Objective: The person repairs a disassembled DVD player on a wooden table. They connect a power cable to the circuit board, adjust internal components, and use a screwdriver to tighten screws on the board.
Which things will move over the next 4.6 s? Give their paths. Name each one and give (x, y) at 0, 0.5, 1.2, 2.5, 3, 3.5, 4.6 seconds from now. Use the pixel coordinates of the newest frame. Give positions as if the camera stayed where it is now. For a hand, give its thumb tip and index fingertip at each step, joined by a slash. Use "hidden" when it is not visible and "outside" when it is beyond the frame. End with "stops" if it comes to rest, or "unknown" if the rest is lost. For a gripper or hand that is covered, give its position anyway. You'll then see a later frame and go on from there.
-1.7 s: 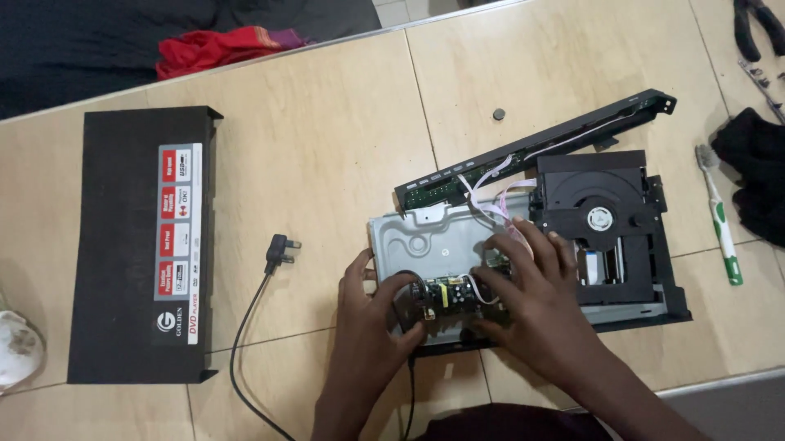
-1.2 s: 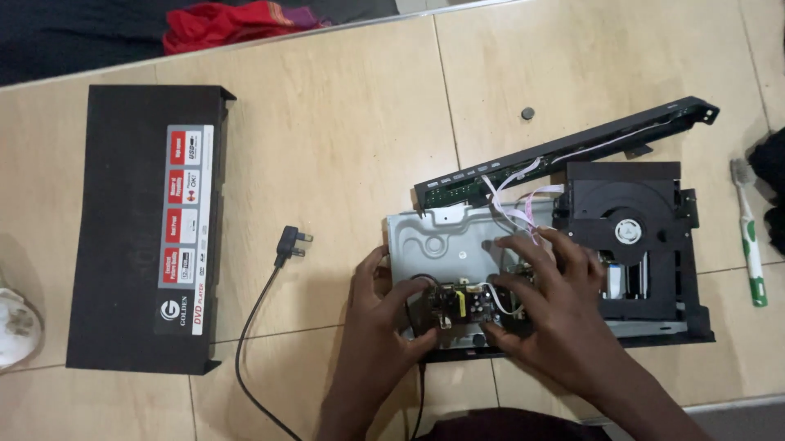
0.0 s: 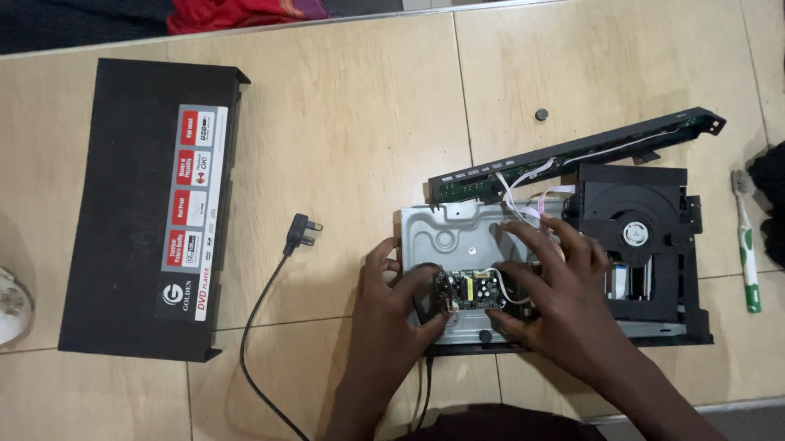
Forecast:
small power circuit board with yellow transformer: (472, 290) (475, 307) (476, 308) (475, 288) (483, 284) (472, 287) (478, 312)
left hand: (449, 316)/(438, 272) (446, 332)/(438, 278) (449, 333)/(438, 277) (448, 310)/(433, 259) (480, 316)/(466, 293) (465, 313)/(450, 270) (459, 324)/(486, 276)
right hand: (488, 316)/(498, 266) (486, 338)/(494, 287) (488, 338)/(493, 280) (498, 318)/(518, 271) (490, 326)/(524, 299) (504, 337)/(520, 320) (521, 321)/(494, 264)

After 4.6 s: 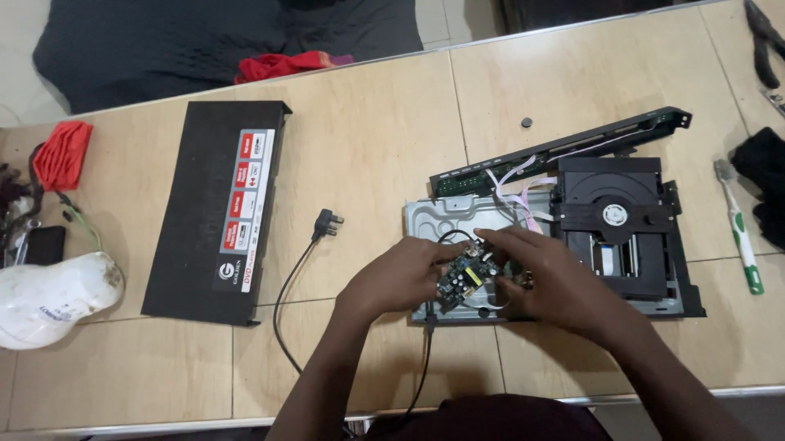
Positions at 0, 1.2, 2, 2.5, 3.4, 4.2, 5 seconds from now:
left hand: (448, 282)/(473, 247) (433, 310)/(429, 316) (426, 305)/(418, 308) (424, 304)/(419, 308) (423, 306)/(424, 263) (427, 301)/(430, 260) (424, 300)/(430, 258)
right hand: (506, 286)/(477, 233) (496, 282)/(470, 241) (494, 295)/(465, 246) (491, 304)/(476, 259) (478, 303)/(484, 260) (497, 306)/(497, 246) (483, 295)/(480, 244)

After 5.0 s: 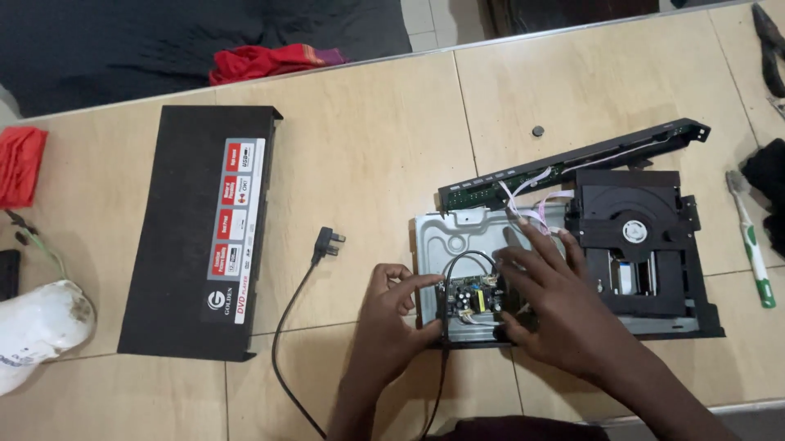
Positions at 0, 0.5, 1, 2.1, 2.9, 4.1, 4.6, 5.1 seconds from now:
small power circuit board with yellow transformer: (473, 299) (475, 301) (479, 295) (481, 300) (478, 294) (480, 303) (482, 312) (481, 317)
left hand: (437, 322)/(443, 276) (433, 324)/(443, 279) (434, 321)/(445, 270) (438, 326)/(447, 282) (465, 331)/(439, 293) (449, 352)/(431, 309) (476, 375)/(466, 354) (489, 365)/(484, 352)
right hand: (500, 315)/(495, 261) (511, 312)/(499, 278) (512, 313)/(502, 277) (522, 310)/(504, 272) (500, 315)/(486, 262) (507, 295)/(476, 266) (504, 304)/(472, 280) (501, 305)/(475, 284)

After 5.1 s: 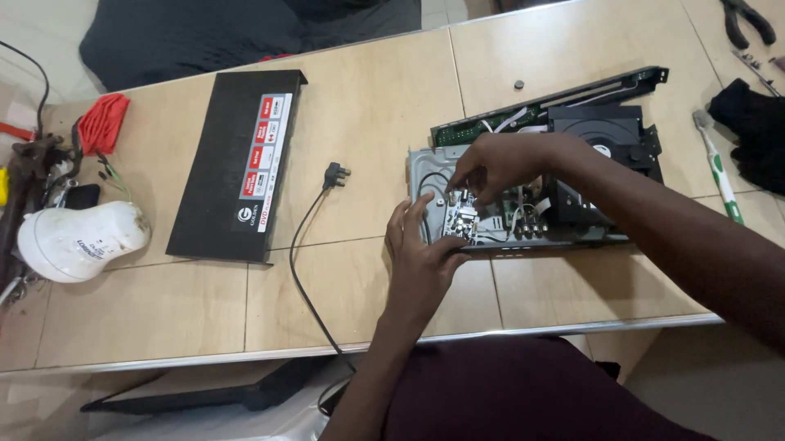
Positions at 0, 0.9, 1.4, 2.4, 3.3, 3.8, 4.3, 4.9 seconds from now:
left hand: (467, 257)/(462, 243) (472, 259)/(468, 244) (469, 261)/(461, 246) (464, 261)/(450, 228) (433, 203)/(436, 190) (441, 195)/(443, 189) (441, 192)/(443, 195) (440, 204)/(443, 194)
right hand: (478, 207)/(458, 194) (474, 208)/(447, 200) (471, 211)/(455, 199) (465, 209)/(448, 194) (473, 212)/(458, 183) (475, 206)/(461, 178) (482, 205)/(475, 190) (486, 209)/(474, 197)

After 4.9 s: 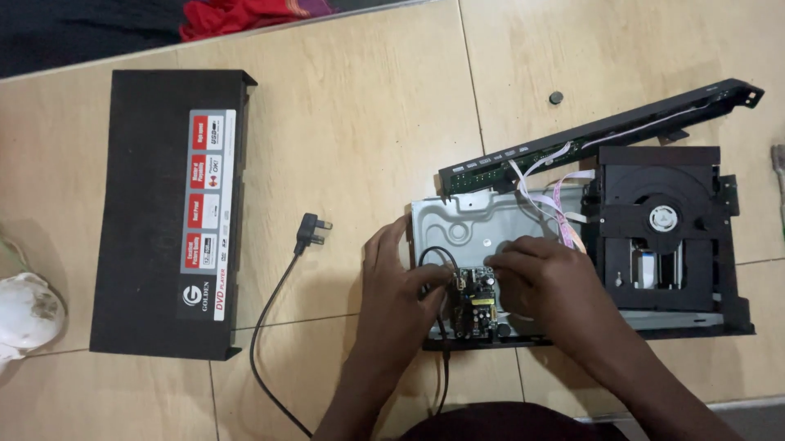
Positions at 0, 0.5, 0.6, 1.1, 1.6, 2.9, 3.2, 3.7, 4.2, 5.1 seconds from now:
left hand: (448, 285)/(454, 276) (445, 279)/(448, 273) (443, 281)/(447, 268) (444, 282)/(447, 260) (448, 303)/(445, 296) (447, 292)/(444, 303) (451, 306)/(442, 303) (448, 308)/(443, 301) (455, 314)/(441, 306) (440, 279)/(449, 269)
right hand: (503, 279)/(488, 262) (501, 278)/(490, 265) (501, 279)/(488, 263) (514, 295)/(493, 258) (518, 323)/(506, 281) (510, 330)/(502, 323) (509, 326)/(500, 326) (503, 291)/(494, 272) (498, 305)/(495, 286) (492, 293)/(489, 264)

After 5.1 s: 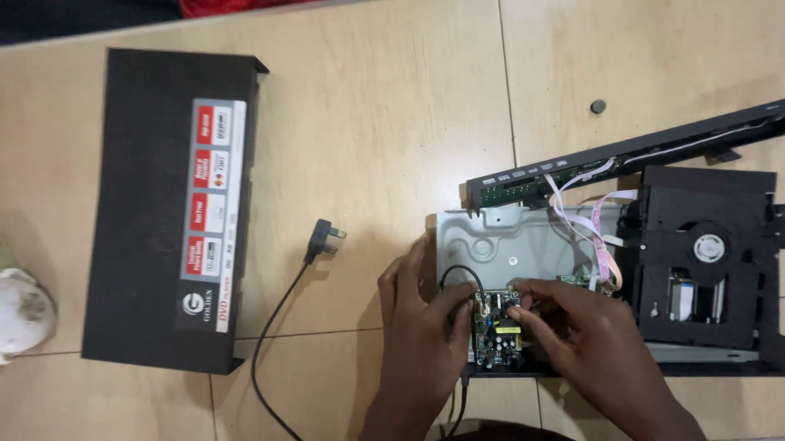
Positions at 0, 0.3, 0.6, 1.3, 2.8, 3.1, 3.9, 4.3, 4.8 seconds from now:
small power circuit board with yellow transformer: (497, 328) (499, 330) (502, 331) (502, 329) (502, 326) (502, 327) (509, 326) (509, 325) (556, 354)
black power cable with plug: (254, 363) (247, 382) (247, 389) (250, 383) (260, 383) (257, 384) (279, 367) (298, 373) (367, 382)
right hand: (518, 319)/(514, 285) (518, 316)/(516, 285) (519, 316)/(517, 289) (518, 312)/(517, 284) (529, 304)/(519, 287) (531, 296)/(519, 283) (539, 302)/(528, 297) (549, 309)/(535, 303) outside

